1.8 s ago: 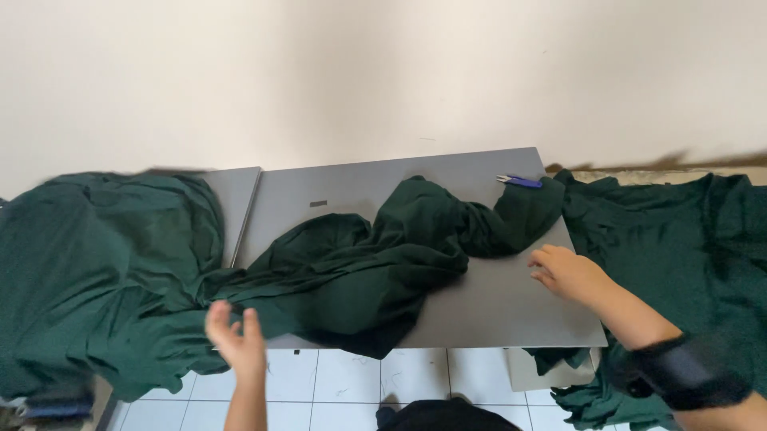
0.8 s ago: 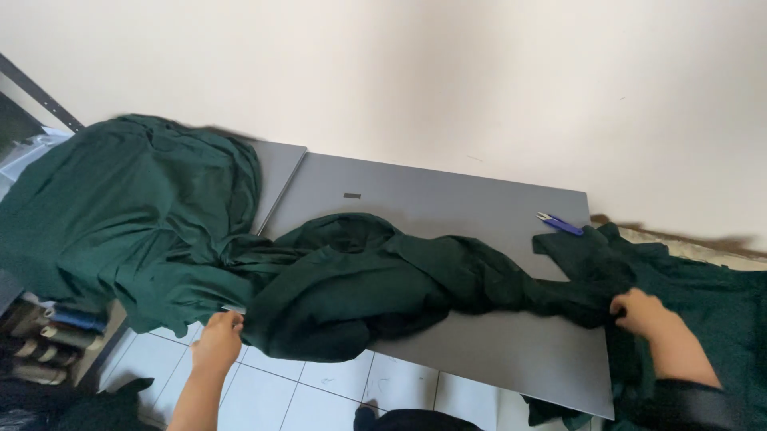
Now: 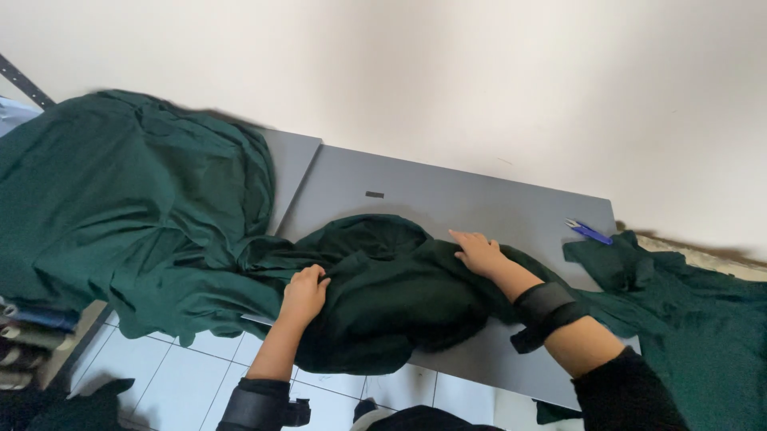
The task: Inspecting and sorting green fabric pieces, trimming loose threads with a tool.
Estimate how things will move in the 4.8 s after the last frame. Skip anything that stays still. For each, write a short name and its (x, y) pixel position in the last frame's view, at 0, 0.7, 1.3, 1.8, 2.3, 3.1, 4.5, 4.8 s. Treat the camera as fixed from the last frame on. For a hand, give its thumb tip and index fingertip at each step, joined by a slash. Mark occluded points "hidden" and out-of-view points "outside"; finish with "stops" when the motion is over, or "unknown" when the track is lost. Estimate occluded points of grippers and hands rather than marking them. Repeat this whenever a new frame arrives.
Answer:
dark green long-sleeve shirt: (389, 293) (405, 295) (427, 294) (415, 291) (414, 291) (422, 301) (355, 410) outside
left hand: (327, 280)/(321, 275) (384, 366)/(374, 357) (423, 341)/(419, 331) (409, 317)/(404, 322) (411, 319)/(408, 329) (409, 377)/(414, 363) outside outside
right hand: (456, 255)/(449, 232) (550, 319)/(543, 314) (495, 342)/(499, 332) (495, 334)/(498, 330) (496, 325)/(499, 330) (534, 340)/(525, 336) outside outside

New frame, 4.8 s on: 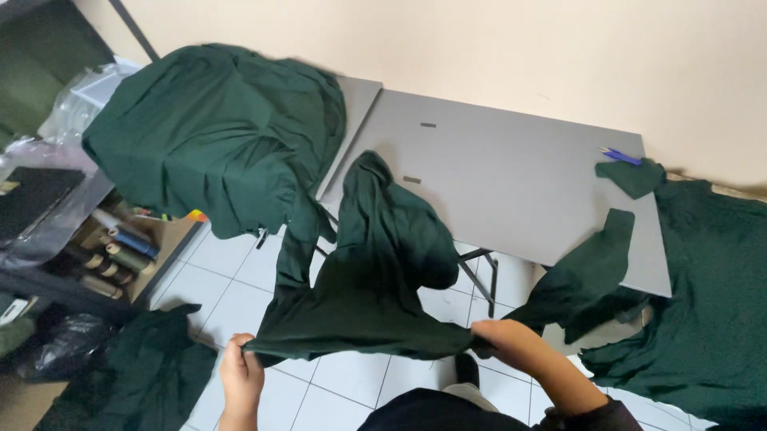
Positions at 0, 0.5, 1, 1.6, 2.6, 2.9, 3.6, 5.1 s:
dark green long-sleeve shirt: (372, 287) (374, 362) (371, 344) (334, 289) (168, 275) (126, 205) (265, 143) (235, 131)
left hand: (250, 344)/(252, 342) (224, 388)/(221, 388) (259, 381)/(236, 377) (158, 394)/(157, 375) outside outside (136, 15)/(113, 5) (182, 148)/(180, 136)
right hand: (478, 348)/(477, 342) (499, 258)/(490, 248) (490, 230)/(475, 220) (435, 185)/(416, 177) (321, 178)/(323, 168) (336, 149)/(322, 126) (325, 49)/(334, 36) (293, 186)/(302, 164)

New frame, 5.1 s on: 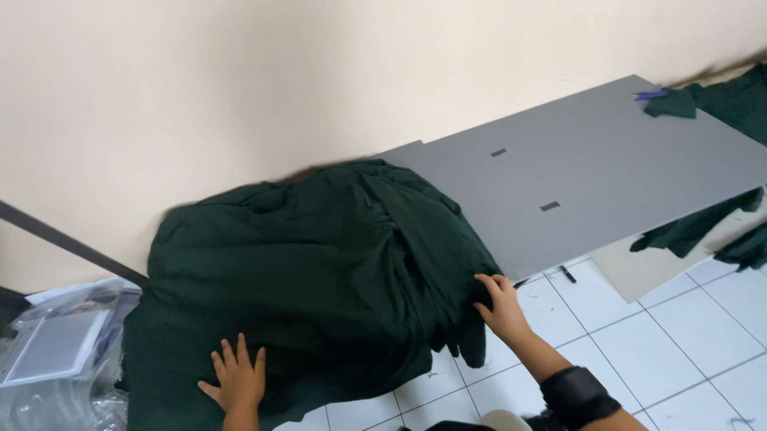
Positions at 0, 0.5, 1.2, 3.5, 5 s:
dark green long-sleeve shirt: (312, 287) (337, 240) stops
dark green long-sleeve shirt: (731, 102) (731, 102) (731, 102) outside outside
left hand: (267, 350)/(245, 336) (426, 321)/(397, 298) (661, 300)/(669, 265) (766, 326)/(733, 317) outside
right hand: (478, 308)/(471, 280) (627, 347)/(619, 342) outside outside outside

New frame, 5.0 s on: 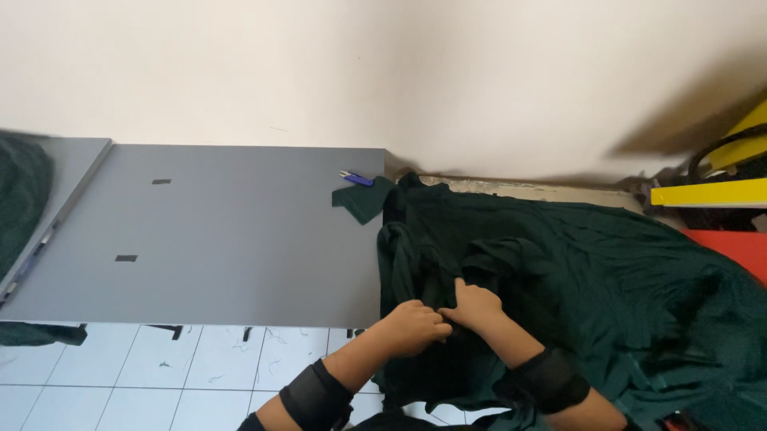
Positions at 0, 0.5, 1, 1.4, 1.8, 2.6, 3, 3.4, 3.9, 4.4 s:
dark green long-sleeve shirt: (491, 305) (480, 304) (441, 340) (335, 367) (313, 389) (146, 391) (41, 393) (2, 399) outside outside
left hand: (436, 337)/(443, 336) (377, 328)/(385, 322) (147, 302)/(155, 300) (30, 307)/(50, 303) outside unknown
right hand: (442, 306)/(461, 278) (534, 207)/(532, 204) (646, 172)/(646, 161) (494, 292)/(493, 259) (553, 281)/(555, 275) (511, 335)/(519, 323) (361, 300)/(363, 287) (125, 400)/(136, 345) (206, 353)/(213, 346) (314, 318)/(303, 312)

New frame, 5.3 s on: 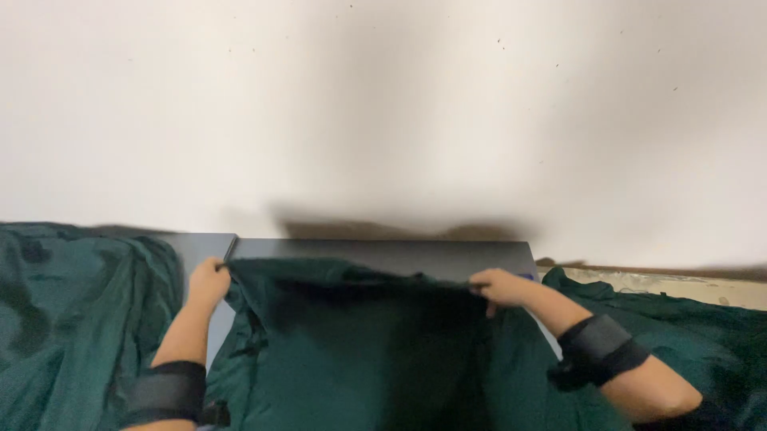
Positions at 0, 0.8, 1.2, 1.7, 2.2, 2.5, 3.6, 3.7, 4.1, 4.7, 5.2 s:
dark green long-sleeve shirt: (372, 353) (401, 380) (413, 388) (413, 378) (421, 359) (412, 347) (418, 350) (421, 349) (427, 350) (425, 345) (406, 360)
purple thread snips: (525, 277) (552, 264) (545, 424) (543, 406) (552, 370) (545, 357) outside (544, 428) (542, 414) (532, 410) outside
left hand: (225, 267)/(222, 266) (290, 422)/(293, 376) outside/(283, 407) outside/(281, 387) (281, 383)/(281, 336) (283, 369)/(282, 322) outside/(265, 407) (257, 428)/(265, 401) outside outside outside
right hand: (476, 290)/(470, 291) (550, 271)/(560, 264) outside/(538, 399) (537, 430)/(532, 389) (547, 391)/(542, 355) (541, 392)/(534, 345) outside/(519, 414) outside/(519, 407) (538, 424)/(523, 396) (526, 415)/(512, 386) outside/(512, 422)

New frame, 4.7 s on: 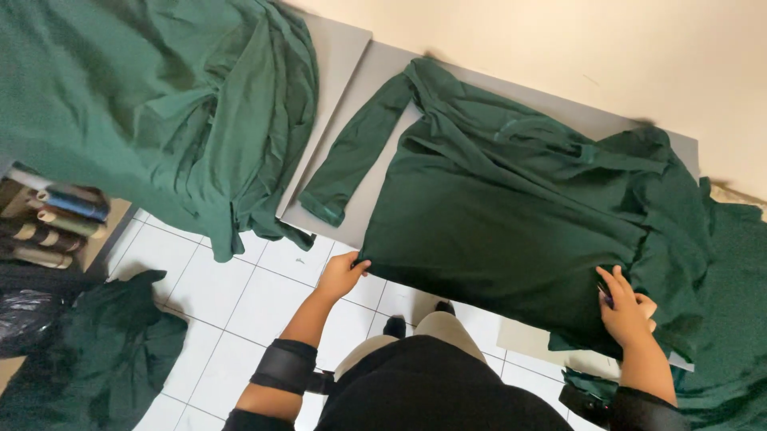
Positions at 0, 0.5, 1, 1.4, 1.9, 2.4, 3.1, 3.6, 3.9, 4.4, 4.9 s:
dark green long-sleeve shirt: (515, 215) (498, 221) (508, 217) (503, 210) (505, 220) (480, 219) (481, 217) (490, 203) stops
purple thread snips: (605, 293) (602, 323) (691, 360) (713, 307) (626, 334) (595, 296) (646, 363) (609, 360) (611, 367) (620, 378) (645, 377)
left hand: (369, 263)/(365, 267) (349, 290)/(337, 294) (363, 253)/(362, 244) (432, 270)/(433, 247) (461, 265)/(449, 228) (438, 243)/(437, 197) (414, 231)/(424, 186) (453, 234)/(462, 217) (535, 334)/(534, 330) (584, 353)/(579, 355) (599, 366)/(589, 363)
right hand: (599, 295)/(597, 270) (594, 322)/(590, 295) (676, 355)/(691, 337) (713, 310)/(718, 308) (645, 339)/(609, 314) (600, 308)/(577, 292) (639, 361)/(641, 354) (595, 356)/(600, 364) (596, 366)/(598, 367) (609, 382)/(604, 372) (647, 392)/(648, 363)

